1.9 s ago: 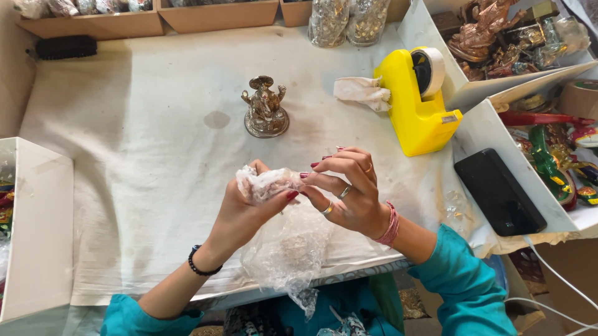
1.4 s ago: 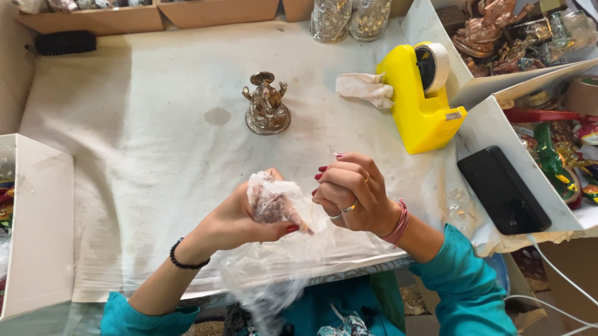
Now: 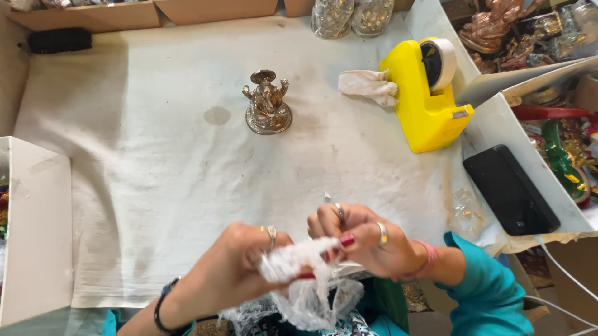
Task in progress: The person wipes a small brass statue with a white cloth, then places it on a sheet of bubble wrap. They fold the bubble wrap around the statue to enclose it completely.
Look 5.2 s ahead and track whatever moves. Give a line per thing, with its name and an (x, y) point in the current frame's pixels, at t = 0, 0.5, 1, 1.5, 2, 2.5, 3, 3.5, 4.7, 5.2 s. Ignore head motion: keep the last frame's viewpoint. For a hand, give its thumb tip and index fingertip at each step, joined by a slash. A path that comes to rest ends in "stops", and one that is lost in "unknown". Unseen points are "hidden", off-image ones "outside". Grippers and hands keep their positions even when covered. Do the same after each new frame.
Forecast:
clear bubble wrap sheet: (304, 278) (297, 303) (191, 270) (286, 222) (266, 204) (100, 146) (216, 130) (224, 135) (233, 132) (236, 154)
left hand: (303, 280)/(298, 275) (261, 331)/(267, 305) (162, 237)/(162, 224) (290, 201)/(293, 214) (260, 167)/(269, 178) (91, 89)/(111, 88) (191, 110)/(195, 108) (228, 134)/(218, 113) (270, 184)/(263, 131) (289, 199)/(301, 171)
right hand: (350, 240)/(343, 244) (358, 288)/(359, 292) (560, 179)/(549, 180) (320, 173)/(310, 147) (317, 143)/(310, 164) (531, 149)/(529, 146) (457, 216)/(453, 199) (521, 271)/(532, 277) (485, 257)/(509, 249) (268, 123)/(288, 71)

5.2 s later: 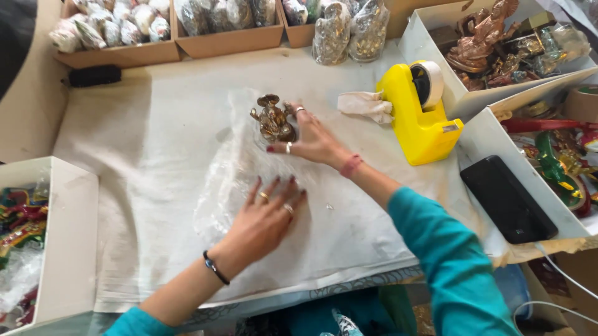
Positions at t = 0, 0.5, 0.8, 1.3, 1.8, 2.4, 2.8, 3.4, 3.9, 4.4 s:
small brass statue: (274, 122) (312, 71) (279, 123) (288, 126) (285, 129) (281, 131) (281, 132) stops
clear bubble wrap sheet: (241, 177) (271, 178) (270, 197) (263, 155) (259, 166) stops
left hand: (291, 219)/(301, 191) (288, 207)/(271, 169) (288, 188)/(282, 155) (181, 131)/(179, 130) (175, 139)/(174, 122) (194, 146)/(192, 140) (210, 142)/(200, 138) (190, 114)/(183, 121) (197, 139)/(190, 137) (180, 122)/(183, 122)
right hand: (270, 148)/(288, 101) (319, 77)/(317, 69) (290, 114)/(278, 120) (297, 120)/(289, 128) (296, 121)/(288, 128) (294, 122)/(286, 129) (296, 123)/(287, 131) (292, 128)/(286, 134) stops

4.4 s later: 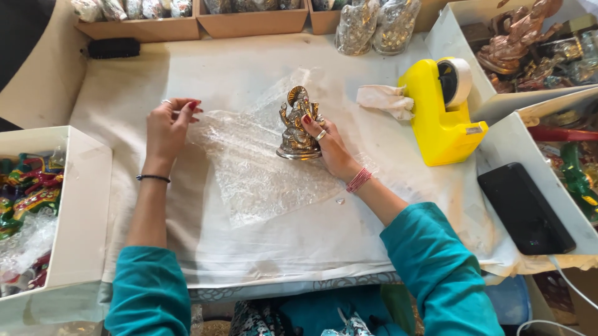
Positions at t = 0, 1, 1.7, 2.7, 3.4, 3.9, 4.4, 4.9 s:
small brass statue: (299, 126) (299, 126) (281, 143) (284, 143) (285, 147) (287, 146) (279, 144) (261, 130)
left hand: (195, 104)/(198, 105) (211, 129)/(211, 130) (206, 122)/(205, 118) (147, 116)/(137, 107) (156, 106)/(154, 129) (149, 120)/(142, 123) (136, 119)/(140, 89) (125, 112)/(114, 101)
right hand: (307, 119)/(300, 124) (307, 119)/(301, 124) (287, 158)/(287, 131) (286, 162)/(287, 135) (284, 164)/(287, 136) (285, 165)/(288, 137) (279, 163)/(281, 134) (261, 150)/(266, 121)

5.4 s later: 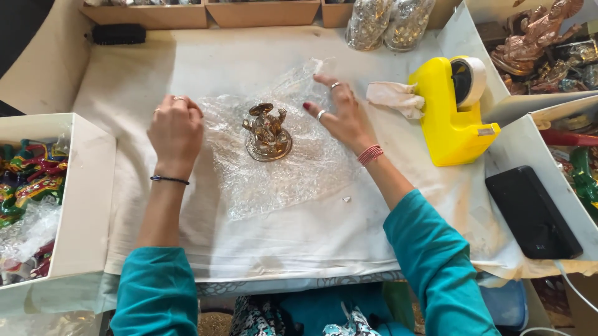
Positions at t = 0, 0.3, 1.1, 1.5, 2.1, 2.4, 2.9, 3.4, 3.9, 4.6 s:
small brass statue: (267, 133) (267, 133) (267, 133) (267, 133) (267, 133) (267, 133) (267, 133) (267, 133) (267, 133) (271, 113)
clear bubble wrap sheet: (276, 149) (277, 145) (277, 143) (281, 143) (279, 142) (279, 142) (280, 136) (277, 130) stops
left hand: (186, 108)/(192, 108) (215, 111)/(206, 99) (198, 118)/(181, 89) (227, 114)/(221, 90) (195, 108)/(189, 132) (218, 120)/(209, 126) (211, 100)/(203, 106) (194, 100)/(187, 76) (220, 132)/(197, 103) (277, 168)/(245, 115)
right hand: (307, 104)/(319, 78) (308, 106)/(304, 96) (322, 111)/(327, 79) (310, 116)/(310, 85) (306, 128)/(306, 99) (307, 128)/(312, 97) (310, 126)/(319, 97) (310, 126)/(318, 96) (313, 128)/(318, 91) (269, 131)/(275, 93)

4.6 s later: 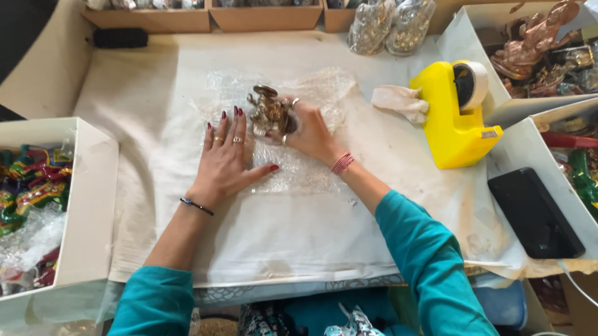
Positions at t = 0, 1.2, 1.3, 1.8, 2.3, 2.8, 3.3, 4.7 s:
small brass statue: (268, 112) (257, 128) (258, 128) (269, 122) (269, 122) (269, 122) (271, 136) (285, 150)
clear bubble wrap sheet: (276, 133) (276, 133) (276, 133) (272, 125) (280, 107) (270, 109) (272, 114) (284, 129)
left hand: (275, 170)/(243, 118) (265, 160)/(223, 99) (267, 173)/(230, 98) (278, 183)/(278, 176) (262, 147)/(255, 145) (263, 124)/(258, 123) (267, 126)/(263, 125) (270, 135)/(259, 139)
right hand: (267, 133)/(273, 96) (280, 139)/(264, 112) (281, 144)/(266, 111) (307, 199)/(310, 173) (321, 136)/(318, 128) (318, 95)/(315, 96) (278, 143)/(275, 115) (309, 140)/(287, 134)

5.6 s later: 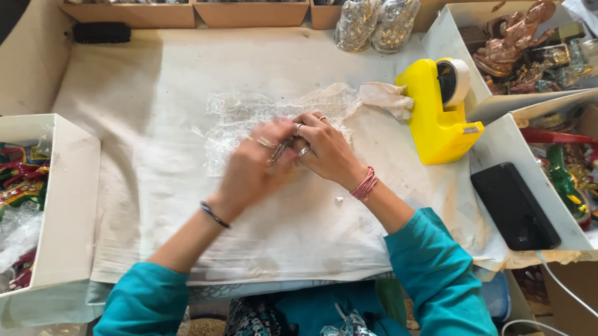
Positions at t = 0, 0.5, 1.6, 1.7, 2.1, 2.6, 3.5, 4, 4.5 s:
small brass statue: (283, 152) (296, 154) (287, 152) (288, 153) (299, 157) (299, 154) (295, 154) (301, 154) (312, 136)
clear bubble wrap sheet: (271, 129) (283, 137) (272, 144) (273, 145) (292, 143) (294, 144) (290, 149) (296, 146) (292, 125)
left hand: (291, 155)/(284, 121) (326, 189)/(307, 138) (309, 173)/(306, 143) (306, 171)/(304, 147) (287, 155)/(283, 142) (271, 167)/(280, 160) (260, 168)/(257, 134) (288, 192)/(300, 151) (240, 140)/(223, 101)
right hand: (300, 142)/(290, 138) (321, 85)/(322, 78) (302, 131)/(298, 116) (305, 141)/(302, 129) (309, 166)/(310, 139) (309, 162)/(306, 140) (307, 169)/(293, 157) (316, 174)/(293, 159) (323, 160)/(310, 131)

